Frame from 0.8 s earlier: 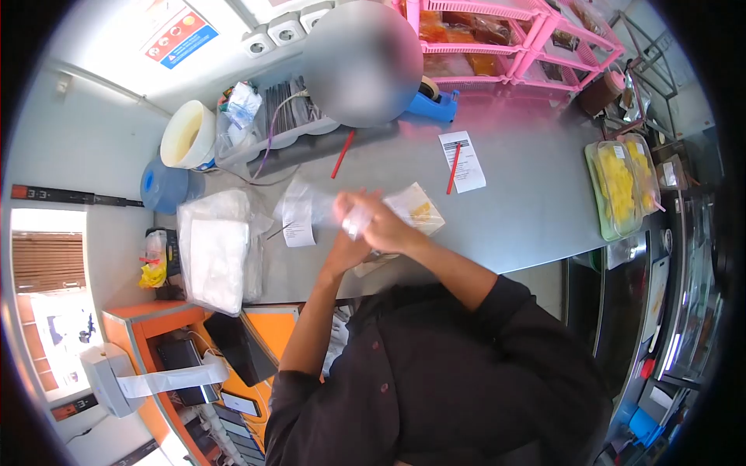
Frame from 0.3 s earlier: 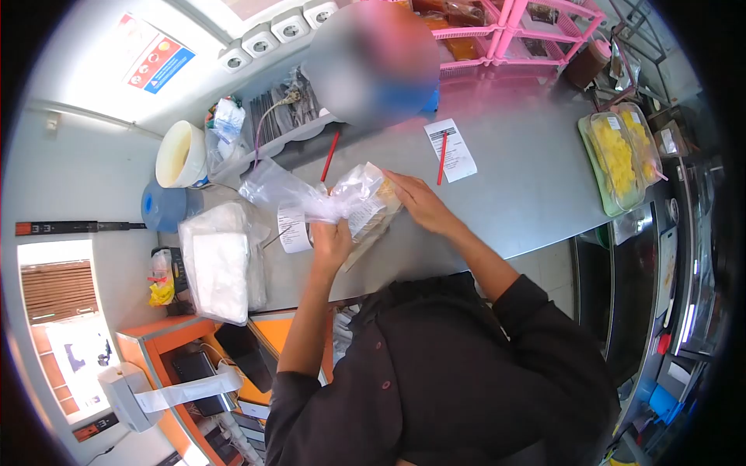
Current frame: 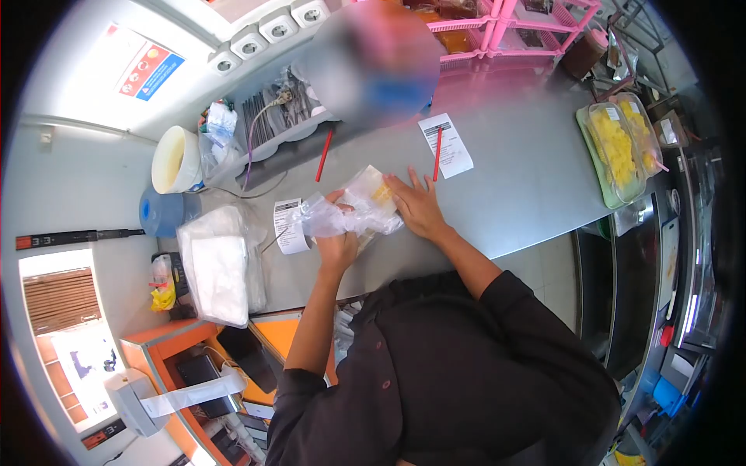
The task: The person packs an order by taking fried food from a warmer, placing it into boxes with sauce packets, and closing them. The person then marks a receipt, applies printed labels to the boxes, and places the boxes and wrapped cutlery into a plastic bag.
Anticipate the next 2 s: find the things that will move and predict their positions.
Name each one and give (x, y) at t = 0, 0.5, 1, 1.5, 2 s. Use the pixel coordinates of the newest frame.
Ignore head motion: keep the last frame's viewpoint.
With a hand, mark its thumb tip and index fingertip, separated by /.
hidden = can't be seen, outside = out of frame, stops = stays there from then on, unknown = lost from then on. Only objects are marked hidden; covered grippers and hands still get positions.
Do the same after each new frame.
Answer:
clear plastic bag with food boxes: (353, 212) (347, 217) (349, 205) (330, 234) (327, 246)
left hand: (347, 218)/(350, 208) (359, 223)/(351, 203) (356, 231)/(350, 219) (332, 259)/(332, 257) (332, 268)/(326, 266)
right hand: (396, 199)/(388, 179) (344, 240)/(332, 209) (324, 174)/(337, 197) (336, 192)/(328, 189) (210, 153)/(209, 149)

